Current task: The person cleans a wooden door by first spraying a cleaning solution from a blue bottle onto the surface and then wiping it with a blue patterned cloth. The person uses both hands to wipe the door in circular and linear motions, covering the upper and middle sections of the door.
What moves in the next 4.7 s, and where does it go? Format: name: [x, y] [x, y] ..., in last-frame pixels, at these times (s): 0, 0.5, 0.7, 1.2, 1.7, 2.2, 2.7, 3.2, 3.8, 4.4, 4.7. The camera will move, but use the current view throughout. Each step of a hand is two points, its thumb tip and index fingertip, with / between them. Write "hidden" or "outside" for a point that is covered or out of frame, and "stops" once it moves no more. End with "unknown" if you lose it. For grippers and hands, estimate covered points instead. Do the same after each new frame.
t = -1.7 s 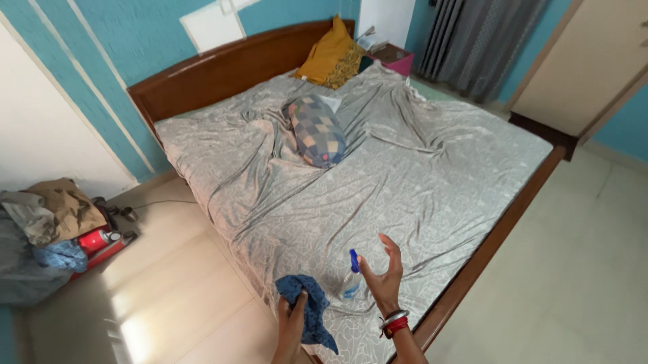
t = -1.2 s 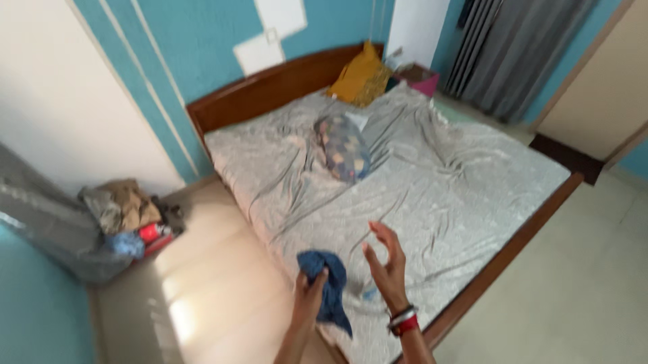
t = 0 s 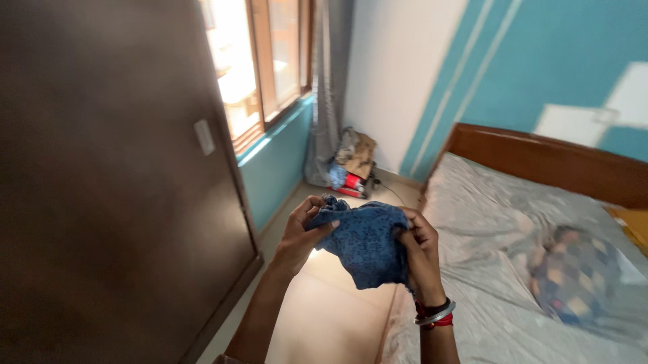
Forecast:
blue patterned cloth: [364, 241] [244, 224] [203, 214] [114, 189] [84, 162] [90, 163] [120, 146] [97, 185] [103, 168] [110, 171] [96, 166]
left hand: [336, 225]/[330, 211] [233, 205]/[227, 184] [183, 201]/[176, 175] [88, 207]/[73, 194] [24, 174]/outside [20, 156]/outside [94, 170]/[15, 150] [41, 166]/[27, 149] [11, 197]/[5, 180] [6, 193]/[9, 180] [21, 181]/outside
right hand: [397, 229]/[392, 212] [270, 193]/[264, 174] [217, 181]/[210, 163] [133, 153]/[127, 141] [116, 131]/[121, 115] [122, 142]/[102, 104] [116, 131]/[136, 83] [120, 170]/[114, 120] [124, 148]/[107, 132] [130, 140]/[111, 131] [146, 140]/[112, 132]

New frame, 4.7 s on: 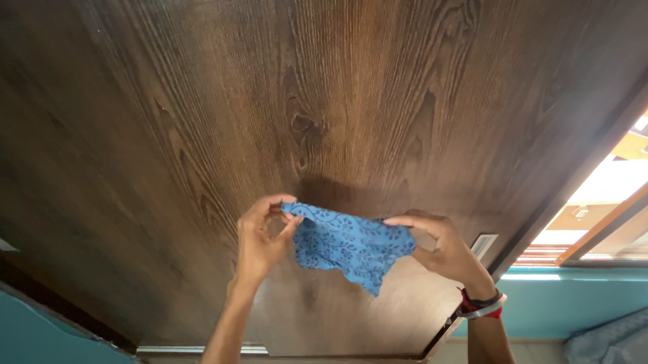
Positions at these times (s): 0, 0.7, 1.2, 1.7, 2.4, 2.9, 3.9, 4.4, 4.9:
blue patterned cloth: [349, 244] [356, 252] [356, 272] [368, 261] [384, 243] [388, 254] [369, 260] [355, 254] [361, 237]
left hand: [298, 219]/[293, 197] [300, 213]/[301, 207] [304, 220]/[304, 209] [296, 229]/[300, 218] [350, 259]/[342, 228] [340, 252]/[339, 245] [345, 263]/[355, 246] [348, 238]/[355, 232] [339, 250]/[353, 236]
right hand: [411, 247]/[389, 221] [398, 218]/[401, 217] [395, 274]/[378, 253] [398, 242]/[394, 208] [408, 229]/[397, 213] [419, 230]/[410, 225] [392, 228]/[394, 216] [397, 220]/[363, 229] [369, 248]/[369, 229]

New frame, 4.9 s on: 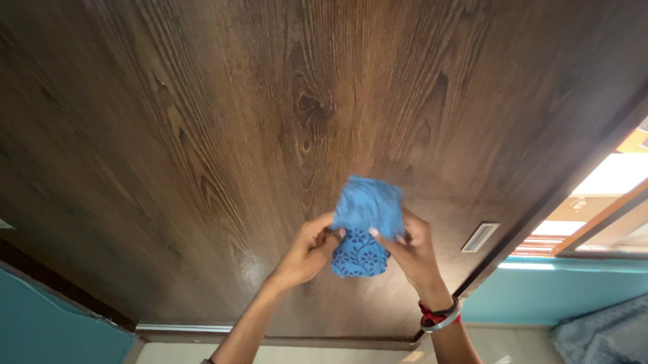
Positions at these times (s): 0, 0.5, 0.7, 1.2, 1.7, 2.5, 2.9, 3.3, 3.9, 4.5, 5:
blue patterned cloth: [364, 224] [372, 250] [370, 234] [368, 173] [379, 121] [356, 102] [340, 100] [341, 104] [303, 126] [327, 103] [347, 97]
left hand: [341, 237]/[356, 223] [361, 249]/[367, 229] [355, 236]/[362, 212] [350, 181]/[355, 153] [363, 136]/[361, 112] [283, 132]/[254, 95] [274, 137]/[250, 96] [253, 128]/[226, 86] [250, 128]/[225, 88] stops
right hand: [372, 235]/[372, 216] [392, 234]/[378, 223] [399, 226]/[392, 193] [381, 176]/[397, 156] [371, 147]/[375, 119] [335, 118]/[354, 86] [321, 114]/[341, 84] [321, 117]/[342, 86] [283, 147]/[282, 115] [313, 121]/[306, 89] [323, 106]/[335, 73]

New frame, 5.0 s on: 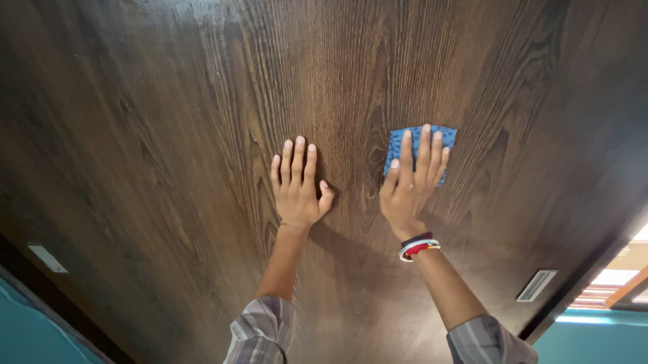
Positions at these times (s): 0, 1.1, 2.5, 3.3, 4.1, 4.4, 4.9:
blue patterned cloth: [419, 153] [363, 198] [374, 166] [394, 138] [382, 125] [339, 149] [328, 160]
left hand: [322, 181]/[309, 146] [312, 178]/[309, 147] [315, 181]/[310, 148] [315, 180]/[309, 148] [314, 181]/[305, 150] [303, 175]/[273, 150] [275, 174]/[234, 166]
right hand: [396, 161]/[408, 132] [352, 212]/[339, 193] [358, 180]/[358, 153] [379, 156]/[384, 123] [360, 139]/[371, 104] [325, 169]/[323, 135] [324, 181]/[302, 158]

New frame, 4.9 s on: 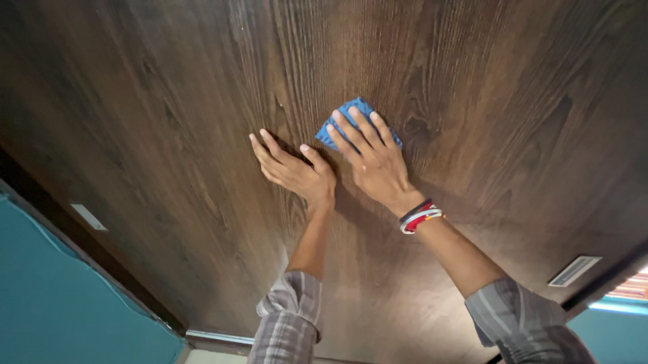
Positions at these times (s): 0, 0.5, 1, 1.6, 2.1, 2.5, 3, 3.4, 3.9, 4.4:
blue patterned cloth: [357, 126] [368, 44] [331, 93] [320, 143] [321, 94] [316, 51] [312, 114] [294, 159] [267, 80] [260, 72]
left hand: [301, 140]/[259, 130] [303, 148]/[265, 129] [294, 156]/[262, 129] [287, 156]/[262, 129] [288, 156]/[262, 129] [286, 156]/[261, 128] [242, 146]/[218, 118] [220, 125]/[187, 93] stops
right hand: [352, 149]/[331, 123] [357, 68]/[351, 22] [318, 115]/[311, 76] [307, 163]/[301, 134] [301, 116]/[303, 75] [290, 70]/[300, 21] [291, 131]/[295, 96] [282, 178]/[277, 149] [253, 105]/[244, 62] [245, 97]/[238, 54]

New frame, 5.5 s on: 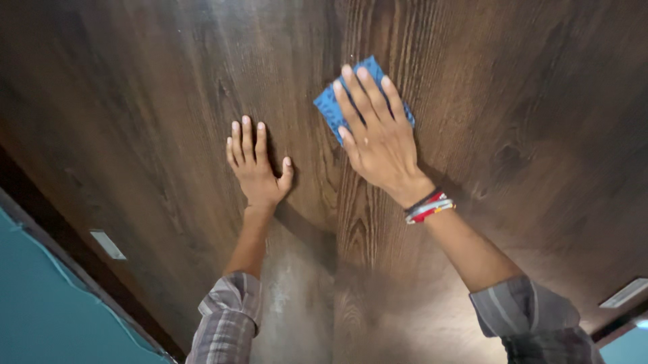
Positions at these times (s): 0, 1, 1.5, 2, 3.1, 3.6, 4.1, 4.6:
blue patterned cloth: [362, 101] [373, 158] [468, 119] [460, 113] [454, 115] [431, 107] [370, 137] [421, 99]
right hand: [342, 128]/[339, 82] [359, 180]/[354, 145] [443, 132]/[472, 93] [433, 124]/[462, 84] [429, 129]/[453, 88] [405, 120]/[429, 79] [354, 161]/[347, 125] [405, 116]/[413, 75]

